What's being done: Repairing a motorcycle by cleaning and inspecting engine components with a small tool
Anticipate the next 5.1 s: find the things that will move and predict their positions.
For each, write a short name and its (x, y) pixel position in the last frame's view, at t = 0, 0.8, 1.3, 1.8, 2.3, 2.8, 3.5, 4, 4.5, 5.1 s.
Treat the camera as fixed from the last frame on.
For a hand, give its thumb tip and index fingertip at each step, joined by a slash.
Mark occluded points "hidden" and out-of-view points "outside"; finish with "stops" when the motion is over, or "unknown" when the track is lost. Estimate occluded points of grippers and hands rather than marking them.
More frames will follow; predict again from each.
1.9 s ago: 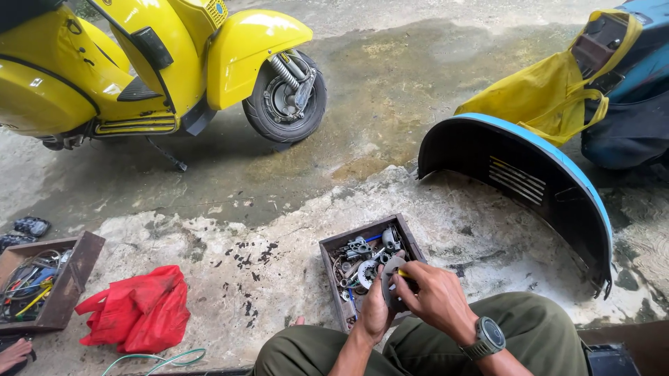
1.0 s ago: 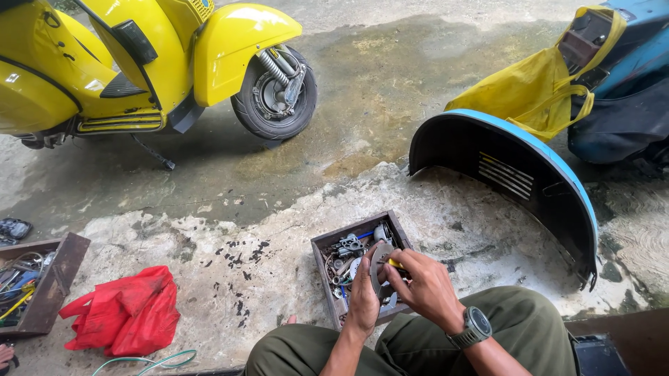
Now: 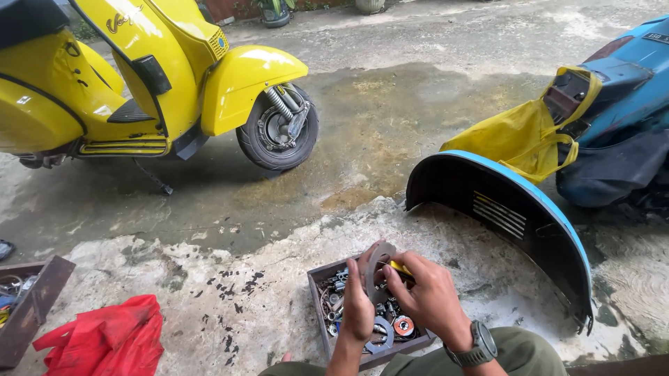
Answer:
grey ring-shaped clutch plate: (379, 273) (385, 280) (388, 285) (387, 287) (386, 294) (393, 294) stops
small yellow utility knife: (401, 268) (416, 269) (423, 273) (424, 269) (412, 276) (422, 271) (414, 274) (430, 277) (430, 279) (435, 277)
left hand: (351, 262)/(385, 243) (370, 267)/(397, 256) (373, 269)/(398, 261) (373, 269)/(398, 259) (370, 278)/(396, 262) (376, 276)/(401, 264) stops
right hand: (387, 270)/(393, 267) (396, 269)/(397, 265) (402, 270)/(409, 272) (405, 268)/(411, 267) (394, 280)/(400, 277) (401, 272)/(411, 270) (399, 278)/(405, 272) stops

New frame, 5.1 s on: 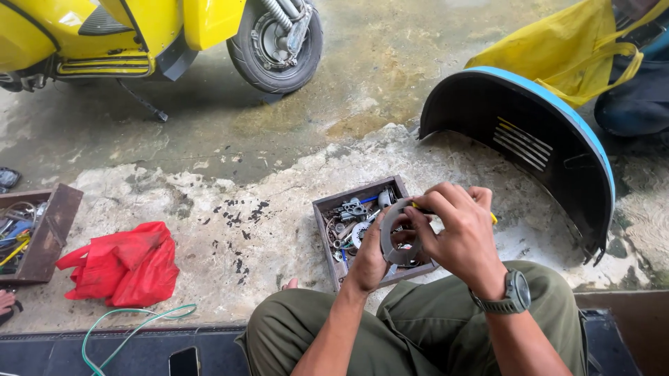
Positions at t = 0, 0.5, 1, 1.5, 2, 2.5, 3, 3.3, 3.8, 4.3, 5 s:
small yellow utility knife: (452, 212) (442, 217) (435, 221) (447, 214) (441, 220) (437, 221) (447, 215) (446, 217) (448, 218) (438, 222) (440, 223)
right hand: (406, 210)/(412, 208) (400, 217)/(406, 216) (392, 222)/(399, 220) (405, 211)/(412, 210) (398, 219)/(404, 220) (393, 220)/(399, 220) (405, 210)/(414, 212) (402, 214)/(409, 213) (406, 214)/(412, 216) (393, 222)/(401, 222) (394, 222)/(404, 222)

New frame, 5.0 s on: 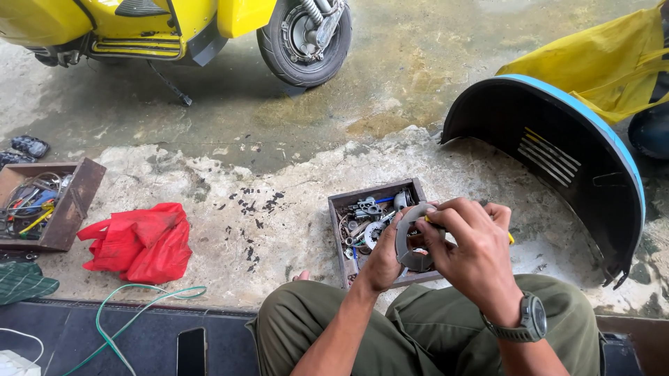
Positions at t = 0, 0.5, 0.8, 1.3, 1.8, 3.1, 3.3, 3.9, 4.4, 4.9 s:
small yellow utility knife: (466, 228) (475, 224) (463, 227) (478, 223) (486, 223) (468, 229) (481, 224) (468, 230) (465, 229) (477, 225)
left hand: (397, 214)/(427, 205) (400, 214)/(431, 205) (399, 211)/(434, 205) (402, 216)/(435, 207) (407, 217)/(442, 209) (402, 215)/(433, 209) (405, 218)/(441, 209) (401, 215)/(434, 207) (400, 216)/(431, 210) (404, 217)/(439, 210)
right hand: (419, 222)/(429, 223) (430, 215)/(438, 217) (416, 224)/(425, 225) (431, 212)/(441, 214) (439, 212)/(449, 214) (421, 223)/(430, 225) (434, 214)/(443, 216) (420, 224)/(428, 224) (418, 224)/(428, 223) (430, 216)/(439, 216)

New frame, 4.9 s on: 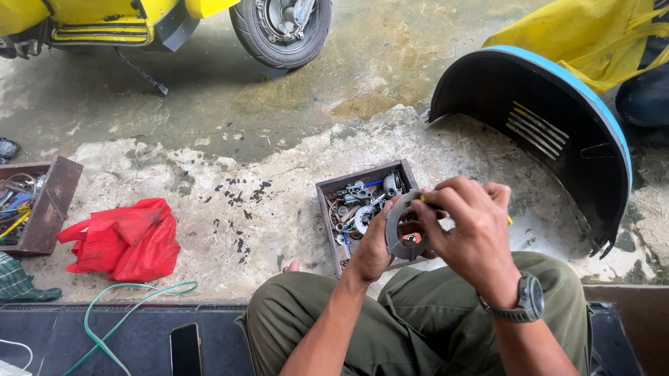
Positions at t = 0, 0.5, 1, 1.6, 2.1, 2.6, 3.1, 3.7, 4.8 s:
small yellow utility knife: (463, 208) (471, 205) (461, 210) (470, 205) (459, 210) (455, 210) (464, 204) (447, 215) (452, 208)
left hand: (389, 204)/(425, 194) (393, 205)/(427, 195) (387, 203)/(421, 194) (394, 208)/(429, 197) (387, 203)/(420, 193) (381, 202)/(413, 193) (389, 203)/(419, 194) (381, 205)/(407, 199) (388, 203)/(418, 196)
right hand: (415, 202)/(423, 201) (421, 194)/(432, 198) (411, 202)/(420, 204) (424, 194)/(431, 199) (407, 204)/(417, 207) (405, 204)/(414, 206) (416, 198)/(425, 200) (400, 210)/(408, 209) (407, 201)/(414, 202)

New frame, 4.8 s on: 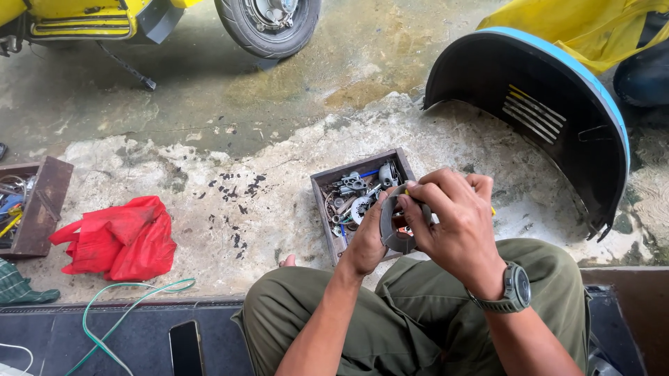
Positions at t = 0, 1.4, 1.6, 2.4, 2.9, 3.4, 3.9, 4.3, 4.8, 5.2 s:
small yellow utility knife: (446, 198) (462, 193) (453, 196) (454, 198) (443, 203) (452, 199) (458, 199) (456, 199) (461, 197) (461, 197)
right hand: (400, 193)/(407, 193) (415, 184)/(422, 188) (406, 191)/(412, 195) (405, 193)/(412, 196) (397, 199)/(404, 201) (404, 192)/(410, 196) (411, 190)/(417, 194) (408, 191)/(416, 194) (416, 187)/(423, 192) (416, 186)/(422, 189)

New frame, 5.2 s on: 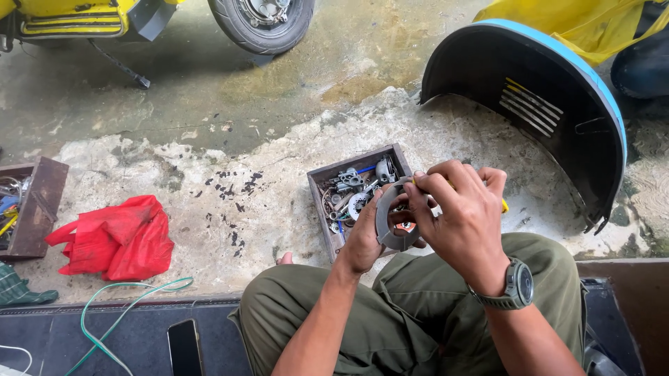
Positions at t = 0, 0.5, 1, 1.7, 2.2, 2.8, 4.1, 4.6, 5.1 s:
small yellow utility knife: (457, 192) (453, 195) (444, 197) (449, 197) (447, 198) (450, 197) (440, 203) stops
right hand: (411, 182)/(417, 185) (405, 187)/(411, 192) (399, 192)/(404, 196) (401, 192)/(407, 196) (400, 190)/(406, 195) (405, 186)/(412, 192) (391, 197)/(399, 202) stops

